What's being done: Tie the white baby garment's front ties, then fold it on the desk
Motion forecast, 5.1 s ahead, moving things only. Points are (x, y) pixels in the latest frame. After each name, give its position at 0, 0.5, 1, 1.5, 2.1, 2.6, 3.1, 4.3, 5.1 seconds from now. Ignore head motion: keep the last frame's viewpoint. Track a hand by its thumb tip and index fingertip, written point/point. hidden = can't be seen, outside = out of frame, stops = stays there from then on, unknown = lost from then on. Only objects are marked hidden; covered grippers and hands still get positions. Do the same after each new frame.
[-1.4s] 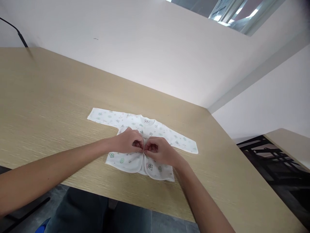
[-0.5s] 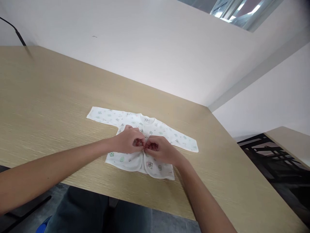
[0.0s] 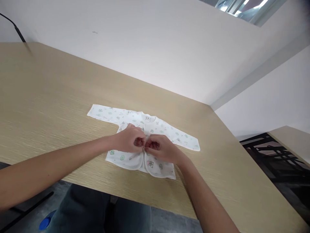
left hand: (141, 146)/(140, 147) (139, 148)/(138, 147) (139, 147)/(137, 147) (140, 147)/(138, 147) (139, 147)/(138, 148) (140, 147)/(137, 147) (149, 147)/(140, 145) (156, 143)/(159, 140) (157, 143)/(156, 141)
right hand: (149, 149)/(148, 151) (149, 149)/(148, 151) (149, 146)/(148, 149) (149, 147)/(148, 150) (149, 146)/(151, 149) (149, 144)/(158, 148) (148, 137)/(152, 150) (153, 134)/(152, 155) (151, 133)/(151, 154)

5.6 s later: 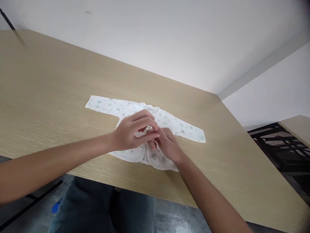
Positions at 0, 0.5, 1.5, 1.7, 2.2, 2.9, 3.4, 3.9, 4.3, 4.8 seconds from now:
white patterned baby garment: (147, 133) (146, 134) (146, 134) (145, 132) (145, 132) (145, 127) (180, 64) (154, 106) (150, 116) (149, 117)
left hand: (160, 135)/(157, 134) (160, 135)/(157, 134) (146, 118)/(145, 116) (137, 110)/(138, 108) (120, 103)/(121, 97) (106, 88)/(105, 91) (94, 35)/(96, 43) (92, 83)/(96, 89) (96, 96)/(97, 98) (99, 96)/(93, 95)
right hand: (152, 124)/(154, 147) (152, 125)/(154, 147) (160, 119)/(159, 118) (170, 115)/(167, 119) (184, 121)/(182, 118) (198, 121)/(195, 120) (255, 88)/(247, 90) (217, 125)/(211, 126) (207, 129)/(202, 132) (198, 130)/(198, 132)

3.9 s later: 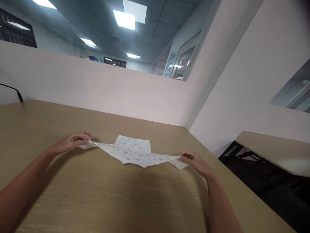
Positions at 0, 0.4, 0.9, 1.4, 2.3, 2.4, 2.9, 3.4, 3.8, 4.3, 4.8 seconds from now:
white patterned baby garment: (132, 151) (132, 159) (132, 160) (132, 161) (126, 159) (127, 160) (130, 158) (130, 168) (130, 177) (130, 174) (130, 174)
left hand: (88, 140)/(90, 143) (90, 148)/(89, 149) (91, 147)/(86, 147) (124, 148)/(127, 141) (115, 150)/(117, 146) (115, 149)/(117, 147) (117, 153)/(120, 151) (118, 155)/(119, 157) (121, 159)/(119, 162) stops
right hand: (179, 157)/(179, 159) (176, 161)/(176, 164) (174, 163)/(176, 164) (174, 163)/(177, 165) (140, 152)/(138, 150) (141, 153)/(139, 153) (148, 155)/(149, 157) (145, 162)/(144, 164) (143, 164)/(145, 169) (141, 166)/(144, 170) (141, 166)/(149, 168)

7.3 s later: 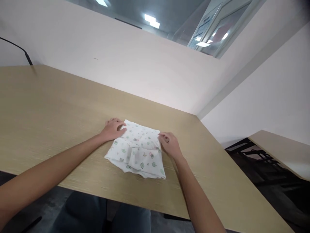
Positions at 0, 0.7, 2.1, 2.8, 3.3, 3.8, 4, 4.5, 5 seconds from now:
white patterned baby garment: (139, 150) (139, 150) (139, 152) (141, 161) (137, 162) (137, 164) (139, 155) (143, 137) (141, 141)
left hand: (126, 130)/(126, 127) (127, 130)/(129, 127) (125, 126)/(128, 118) (115, 122)/(115, 141) (128, 146)/(129, 145) (123, 153)/(118, 146) (128, 146)/(123, 143) (127, 139)/(127, 139) (132, 146)/(125, 144)
right hand: (160, 137)/(158, 137) (155, 138)/(154, 134) (160, 135)/(161, 128) (186, 148)/(172, 153) (154, 149)/(153, 148) (153, 155)/(150, 153) (155, 147)/(155, 148) (160, 146)/(162, 147) (150, 145)/(155, 149)

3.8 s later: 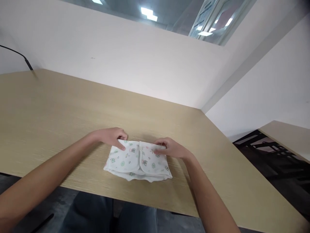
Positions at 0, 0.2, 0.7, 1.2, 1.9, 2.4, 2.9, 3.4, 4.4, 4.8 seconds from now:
white patterned baby garment: (139, 161) (141, 151) (144, 133) (143, 137) (142, 137) (142, 137) (142, 137) (142, 137) (142, 139) (144, 143)
left hand: (124, 149)/(119, 143) (129, 142)/(124, 140) (128, 135)/(128, 135) (133, 142)/(126, 141) (133, 142)/(126, 140) (133, 142)/(126, 141) (134, 142)/(126, 141) (134, 142)/(127, 141) (134, 141)/(135, 137) (139, 151)/(142, 137)
right hand: (155, 150)/(152, 149) (157, 142)/(157, 143) (163, 141)/(164, 142) (152, 140)/(157, 144) (155, 141)/(158, 142) (155, 139)/(159, 141) (154, 137)/(159, 140) (154, 137)/(159, 140) (149, 141)/(146, 135) (146, 151)/(145, 144)

